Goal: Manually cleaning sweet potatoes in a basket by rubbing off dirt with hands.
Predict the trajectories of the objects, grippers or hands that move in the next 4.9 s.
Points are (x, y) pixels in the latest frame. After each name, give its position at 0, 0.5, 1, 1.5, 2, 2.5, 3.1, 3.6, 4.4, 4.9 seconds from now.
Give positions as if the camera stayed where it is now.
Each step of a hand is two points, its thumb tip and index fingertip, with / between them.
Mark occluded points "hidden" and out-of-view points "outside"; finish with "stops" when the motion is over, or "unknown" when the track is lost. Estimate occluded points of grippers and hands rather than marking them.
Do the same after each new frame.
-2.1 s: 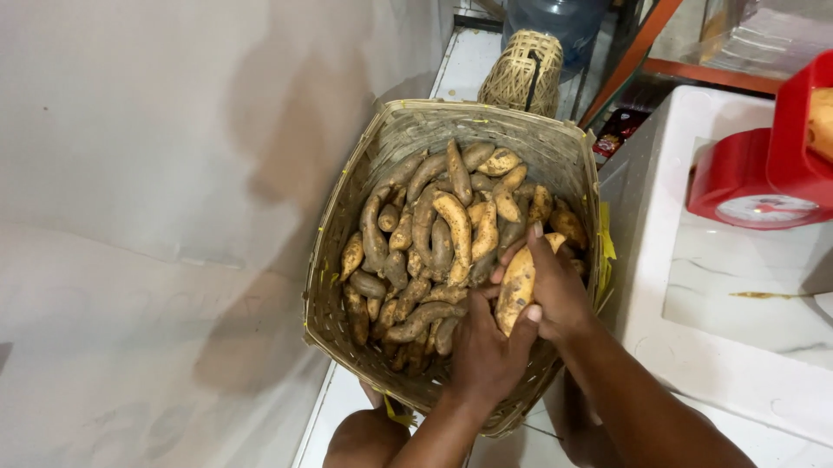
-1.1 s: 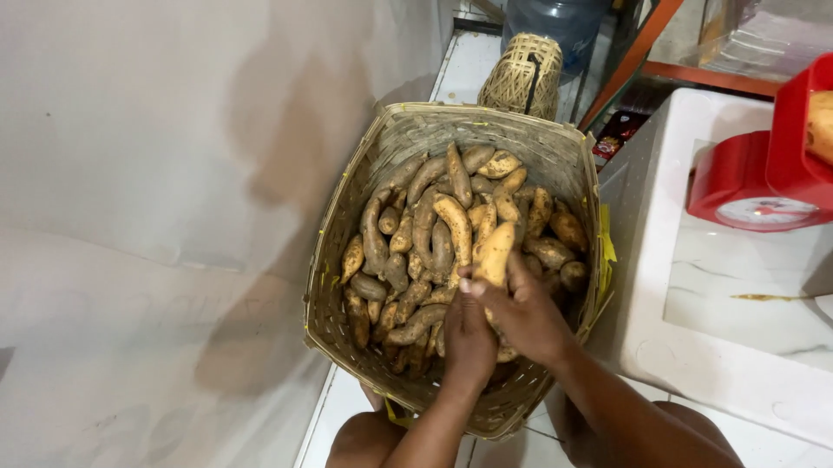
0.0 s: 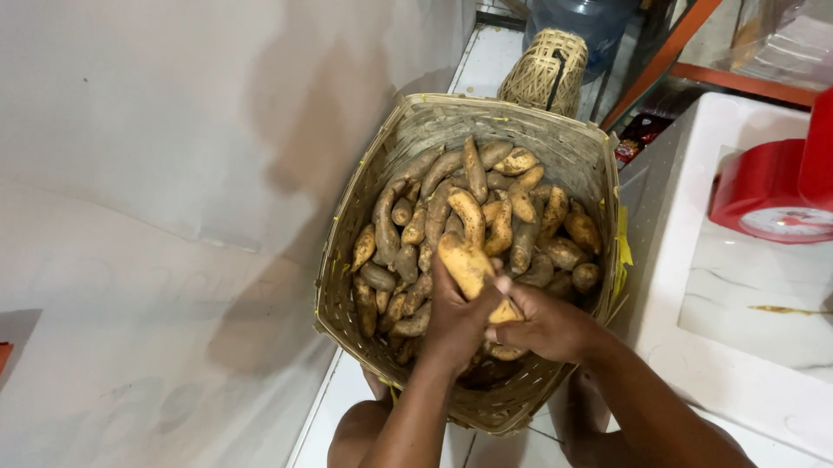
yellow sweet potato with dirt patches: (476, 277) (476, 304) (480, 287) (476, 294) (467, 290) (476, 309) (470, 301) (470, 306) (473, 314) (475, 305)
left hand: (504, 288)/(461, 245) (485, 274)/(488, 266) (506, 282)/(486, 263) (494, 271)/(471, 271) (495, 273)/(470, 270) (494, 285)/(482, 280) (474, 268)/(463, 277) (462, 262)/(468, 285) (480, 273)/(470, 281) (467, 261)/(461, 275)
right hand: (493, 335)/(486, 327) (483, 364)/(465, 335) (487, 339)/(484, 329) (490, 331)/(492, 297) (472, 339)/(480, 303) (473, 373)/(478, 362) (482, 350)/(481, 330) (472, 352)/(470, 333) (475, 358)/(488, 352) (484, 335)/(488, 325)

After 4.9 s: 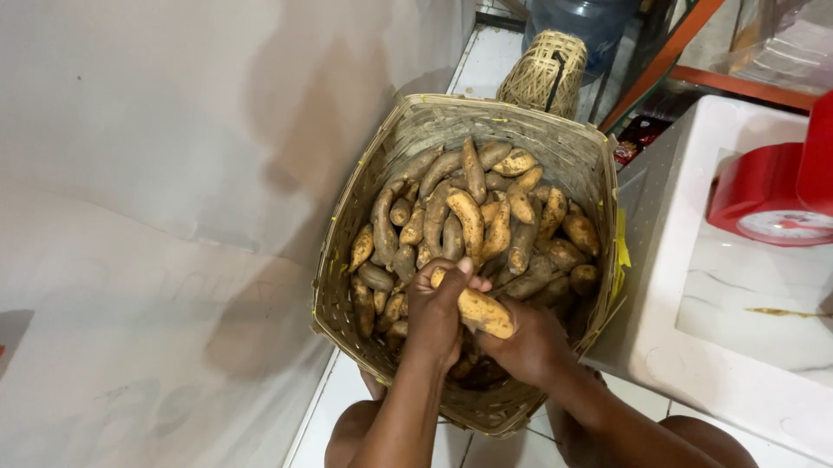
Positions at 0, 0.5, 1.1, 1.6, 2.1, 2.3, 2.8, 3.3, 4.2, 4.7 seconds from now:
yellow sweet potato with dirt patches: (474, 304) (466, 304) (472, 311) (474, 297) (476, 290) (501, 309) (472, 300) (484, 298) (501, 297) (497, 296)
left hand: (466, 261)/(460, 275) (468, 261)/(467, 276) (485, 275)/(473, 274) (496, 281)/(481, 274) (514, 294)/(498, 281) (527, 324)/(517, 286) (470, 259)/(480, 270) (497, 271)/(490, 265) (523, 304)/(492, 253) (505, 268)/(493, 262)
right hand: (483, 335)/(486, 325) (473, 336)/(480, 301) (470, 355)/(478, 348) (483, 335)/(485, 329) (468, 336)/(473, 289) (486, 364)/(489, 368) (475, 353)/(478, 354) (487, 375)/(482, 365) (503, 366)/(497, 352) (492, 359)/(495, 342)

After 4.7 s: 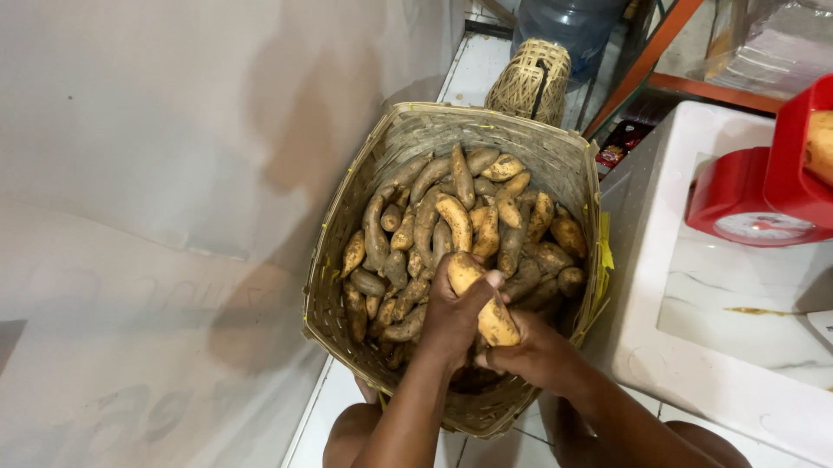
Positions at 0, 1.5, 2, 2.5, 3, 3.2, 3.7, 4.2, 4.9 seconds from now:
left hand: (490, 272)/(480, 266) (453, 254)/(475, 265) (525, 306)/(515, 281) (513, 296)/(484, 256) (522, 304)/(494, 262) (476, 259)/(493, 271) (468, 258)/(496, 272) (479, 264)/(496, 272) (500, 275)/(487, 272)
right hand: (480, 362)/(483, 345) (480, 353)/(473, 334) (495, 365)/(493, 361) (493, 357)/(485, 332) (488, 370)/(478, 329) (485, 381)/(486, 366) (491, 382)/(492, 373) (506, 380)/(498, 373) (475, 360)/(478, 338)

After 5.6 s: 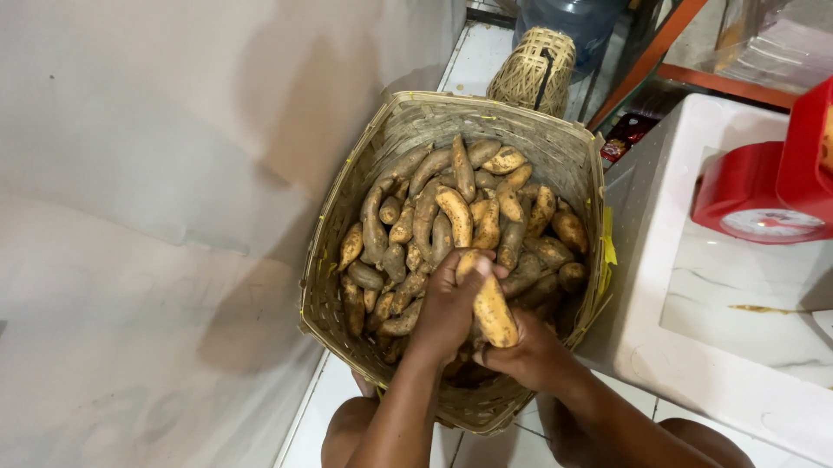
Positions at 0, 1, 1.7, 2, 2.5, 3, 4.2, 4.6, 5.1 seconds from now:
left hand: (492, 274)/(495, 259) (508, 281)/(486, 250) (457, 249)/(488, 260) (491, 257)/(492, 262) (473, 253)/(491, 259) (471, 258)/(448, 247) (445, 247)/(477, 261) (462, 251)/(484, 270) (454, 249)/(490, 269)
right hand: (477, 361)/(476, 341) (486, 347)/(486, 352) (477, 353)/(483, 339) (478, 345)/(480, 333) (473, 342)/(475, 331) (478, 339)/(476, 317) (479, 347)/(462, 324) (471, 346)/(465, 339) (476, 352)/(460, 333)

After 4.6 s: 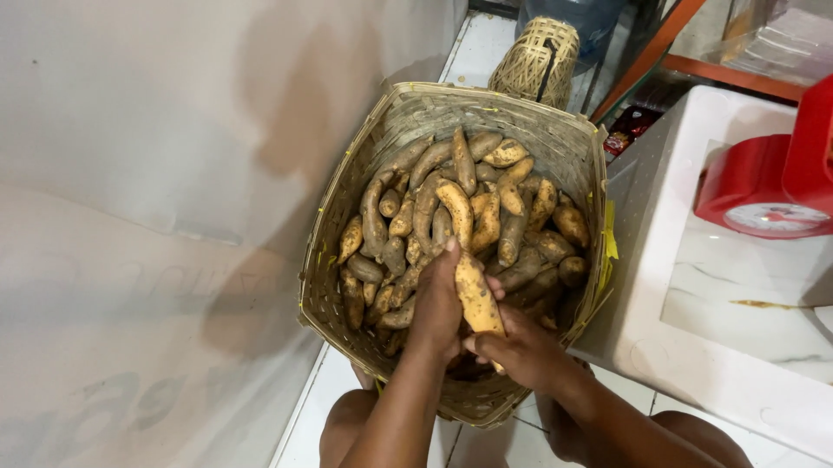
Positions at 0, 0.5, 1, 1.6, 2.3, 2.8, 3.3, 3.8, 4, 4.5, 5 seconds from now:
yellow sweet potato with dirt patches: (476, 296) (476, 298) (484, 278) (481, 280) (477, 289) (472, 296) (474, 296) (475, 318) (479, 309) (476, 306) (489, 336)
left hand: (462, 246)/(484, 265) (455, 243)/(491, 264) (512, 291)/(485, 244) (512, 279)/(480, 251) (499, 269)/(481, 260) (492, 284)/(479, 272) (483, 269)/(472, 269) (485, 273)/(483, 289) (494, 274)/(490, 281) (477, 252)/(481, 281) (511, 312)/(511, 310)
right hand: (471, 341)/(466, 334) (476, 346)/(460, 328) (477, 346)/(466, 318) (474, 340)/(472, 315) (474, 333)/(480, 325) (472, 353)/(478, 345) (469, 341)/(471, 318) (467, 372)/(474, 361) (465, 349)/(473, 346) (468, 347)/(474, 328) (495, 390)/(483, 378)

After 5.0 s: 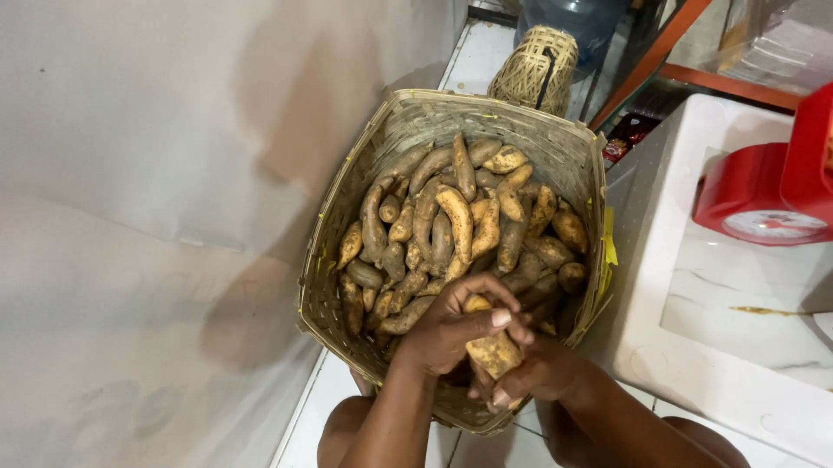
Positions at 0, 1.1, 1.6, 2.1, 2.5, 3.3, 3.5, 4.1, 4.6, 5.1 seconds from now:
yellow sweet potato with dirt patches: (489, 341) (464, 300) (468, 293) (472, 293) (480, 299) (475, 322) (470, 285) (471, 286) (463, 310) (465, 315)
left hand: (512, 316)/(512, 314) (480, 276)/(467, 275) (502, 289)/(480, 278) (508, 300)/(495, 285) (514, 334)/(512, 298) (510, 370)/(522, 339) (518, 309)/(509, 289) (511, 301)/(496, 288) (495, 313)/(489, 281) (480, 289)/(470, 275)
right hand: (496, 395)/(483, 382) (462, 345)/(461, 330) (470, 346)/(470, 319) (473, 355)/(474, 347) (467, 374)/(450, 327) (485, 397)/(481, 352) (468, 336)/(474, 277) (472, 339)/(466, 306) (454, 373)/(440, 340) (458, 378)/(453, 361)

